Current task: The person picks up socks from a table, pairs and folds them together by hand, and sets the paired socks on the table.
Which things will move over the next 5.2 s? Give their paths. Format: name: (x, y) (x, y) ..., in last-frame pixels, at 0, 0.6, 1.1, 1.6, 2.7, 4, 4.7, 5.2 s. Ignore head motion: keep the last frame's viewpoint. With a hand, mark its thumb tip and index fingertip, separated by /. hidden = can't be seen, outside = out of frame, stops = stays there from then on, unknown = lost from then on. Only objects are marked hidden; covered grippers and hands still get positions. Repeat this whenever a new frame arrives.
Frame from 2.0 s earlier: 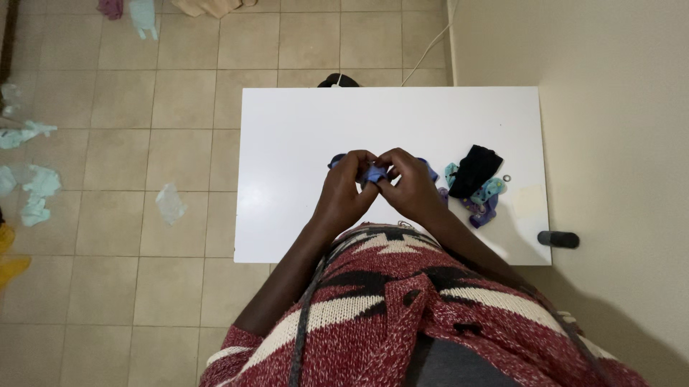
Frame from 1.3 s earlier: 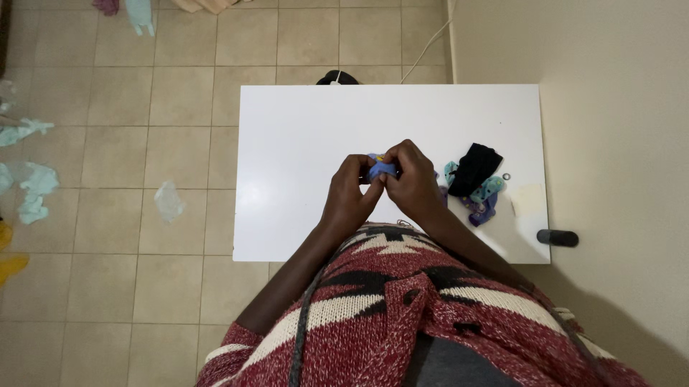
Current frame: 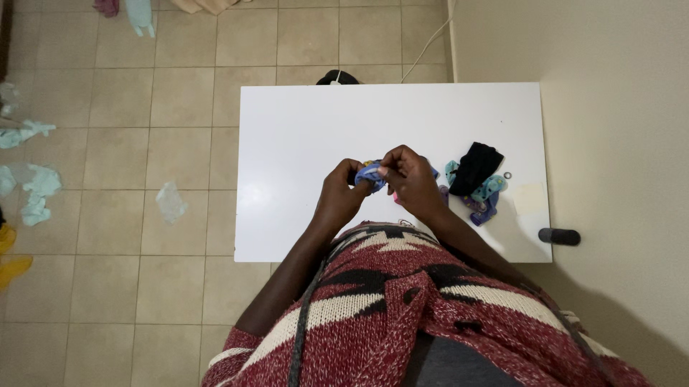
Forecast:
blue sock with navy heel and toe and yellow patch: (370, 175) (363, 169) (352, 189) (362, 175) (368, 173) (357, 163) (375, 165) (362, 165)
left hand: (368, 181)/(365, 176) (364, 171)/(360, 170) (348, 190)/(345, 188) (361, 176)/(365, 181) (370, 187)/(360, 188) (350, 171)/(354, 161) (350, 171)/(354, 164) (362, 176)/(357, 176)
right hand: (379, 170)/(384, 168) (369, 178)/(372, 171) (378, 177)/(383, 176) (372, 180)/(371, 175) (377, 181)/(382, 180) (402, 156)/(408, 141) (399, 161)/(401, 162) (369, 186)/(379, 178)

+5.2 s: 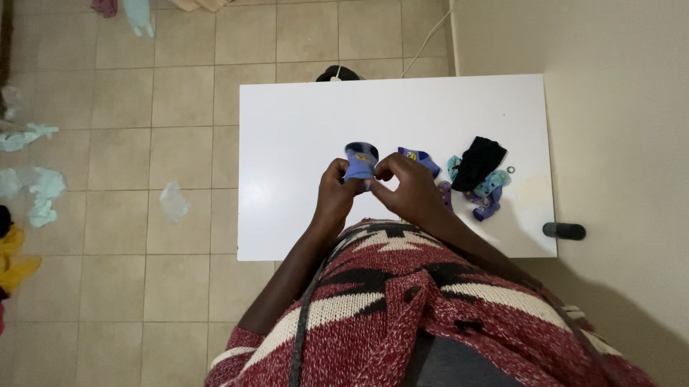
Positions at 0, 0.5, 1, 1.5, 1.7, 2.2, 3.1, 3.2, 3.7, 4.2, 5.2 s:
blue sock with navy heel and toe and yellow patch: (361, 162) (367, 160) (383, 157) (372, 155) (366, 175) (375, 181) (371, 187) (374, 189) (367, 193) (365, 195) (376, 147)
left hand: (361, 174)/(356, 173) (368, 171)/(366, 174) (373, 180)/(363, 185) (358, 166)/(358, 162) (358, 172)/(366, 163) (361, 167)/(360, 147) (375, 186)/(368, 176) (373, 192)/(366, 183) (371, 206)/(359, 201) (369, 215)/(362, 204) (375, 180)/(373, 157)
right hand: (368, 184)/(378, 175) (370, 178)/(381, 170) (386, 177)/(394, 179) (372, 192)/(373, 187) (378, 171)/(377, 159) (387, 160)/(383, 164) (378, 182)/(380, 172) (383, 184)/(383, 174) (380, 178)/(383, 174) (381, 174)/(385, 175) (371, 171)/(383, 164)

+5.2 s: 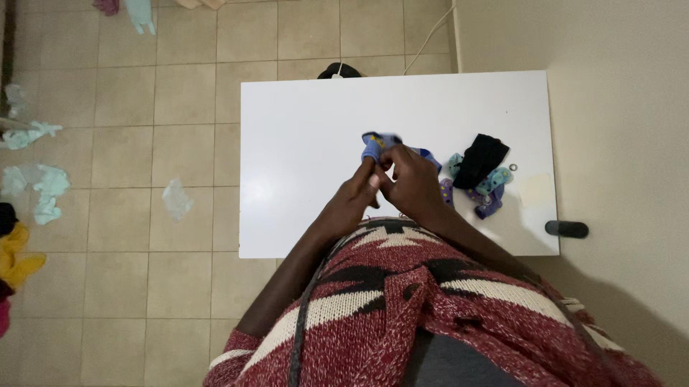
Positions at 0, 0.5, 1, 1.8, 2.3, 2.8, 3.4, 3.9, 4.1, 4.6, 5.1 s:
blue sock with navy heel and toe and yellow patch: (377, 144) (368, 165) (383, 160) (390, 149) (381, 171) (380, 167) (373, 170) (372, 176) stops
left hand: (376, 177)/(374, 155) (354, 169)/(366, 167) (362, 174)/(362, 164) (342, 158)/(335, 149) (373, 167)/(371, 175) (383, 178)/(375, 158) (372, 166)/(370, 154) (372, 161)/(375, 158) (370, 159)/(375, 157) (381, 169)/(379, 175) (384, 173)/(379, 182)
right hand: (372, 168)/(384, 161) (371, 193)/(378, 185) (372, 198)/(377, 194) (397, 143)/(402, 140) (402, 145)/(394, 168) (383, 173)/(392, 136) (378, 170)/(381, 165) (380, 164)/(384, 168) (379, 168)/(386, 170) (383, 168)/(388, 162) (383, 159)/(389, 161)

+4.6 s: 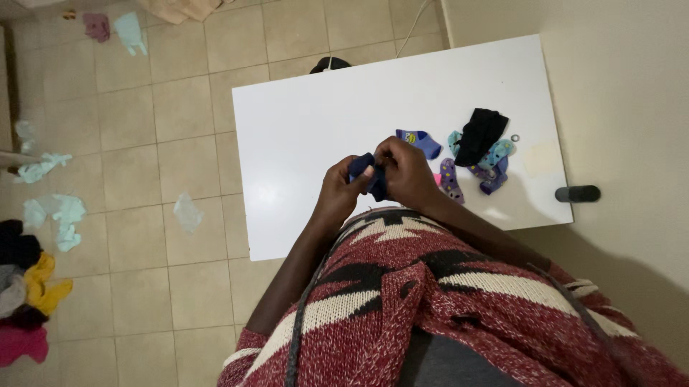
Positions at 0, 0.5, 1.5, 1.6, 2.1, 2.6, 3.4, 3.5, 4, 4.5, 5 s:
blue sock with navy heel and toe and yellow patch: (368, 175) (368, 178) (365, 173) (368, 171) (368, 173) (375, 169) (354, 129) (353, 128) (369, 146) (370, 154) (365, 157)
left hand: (374, 167)/(373, 174) (376, 172)/(372, 181) (371, 172)/(374, 169) (374, 174)/(376, 168) (367, 169)/(377, 172) (377, 166)/(389, 175) (351, 124)/(355, 138) (349, 123)/(354, 138) (375, 150)/(377, 144) (367, 146)/(364, 150) (371, 157)/(369, 152)
right hand: (376, 166)/(381, 160) (375, 157)/(380, 159) (371, 162)/(374, 160) (375, 156)/(381, 158) (370, 171)/(381, 169) (377, 156)/(387, 152) (462, 332)/(448, 342) (496, 341)/(485, 368) (371, 138)/(379, 127) (377, 143)/(374, 135) (376, 145)/(371, 145)

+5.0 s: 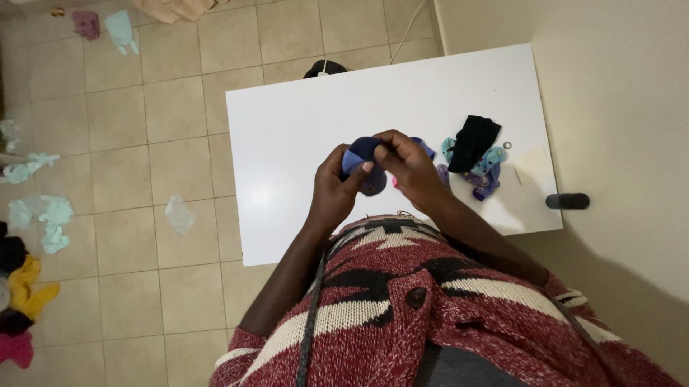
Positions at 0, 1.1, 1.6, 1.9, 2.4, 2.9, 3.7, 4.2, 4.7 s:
blue sock with navy heel and toe and yellow patch: (364, 164) (391, 150) (380, 138) (378, 146) (371, 153) (367, 157) (377, 156) (363, 163) (367, 161)
left hand: (370, 165)/(368, 160) (383, 178)/(381, 168) (371, 169)/(367, 151) (361, 159)/(361, 160) (362, 159)/(364, 154) (363, 159)/(368, 159) (364, 164)/(368, 167) (363, 161)/(364, 162) (369, 170)/(361, 174)
right hand: (375, 153)/(371, 153) (419, 127)/(406, 130) (386, 148)/(385, 134) (377, 156)/(375, 148) (379, 153)/(376, 151) (373, 157)/(371, 160) (393, 139)/(393, 146) (369, 163)/(373, 167) (380, 147)/(383, 153)

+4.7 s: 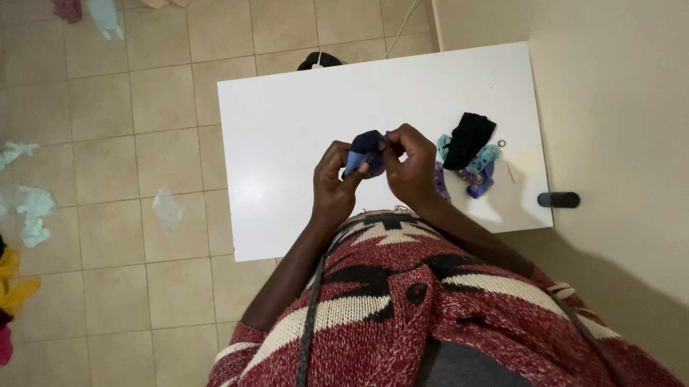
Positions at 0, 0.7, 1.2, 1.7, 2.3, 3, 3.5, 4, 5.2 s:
blue sock with navy heel and toe and yellow patch: (366, 155) (363, 167) (353, 163) (364, 171) (367, 162) (365, 157) (372, 149) (369, 152) (365, 148)
left hand: (369, 163)/(360, 167) (360, 157)/(356, 145) (346, 154)/(348, 152) (356, 152)/(360, 154) (372, 164)/(368, 163) (370, 159)/(368, 152) (377, 165)/(369, 159) (367, 162)/(370, 163) (374, 167)/(368, 158)
right hand: (379, 141)/(383, 147) (365, 159)/(375, 151) (362, 163)/(372, 159) (364, 172)/(371, 167) (378, 156)/(376, 151) (367, 157)/(376, 155) (378, 146)/(383, 149) (370, 154)/(377, 152) (370, 155)/(379, 154)

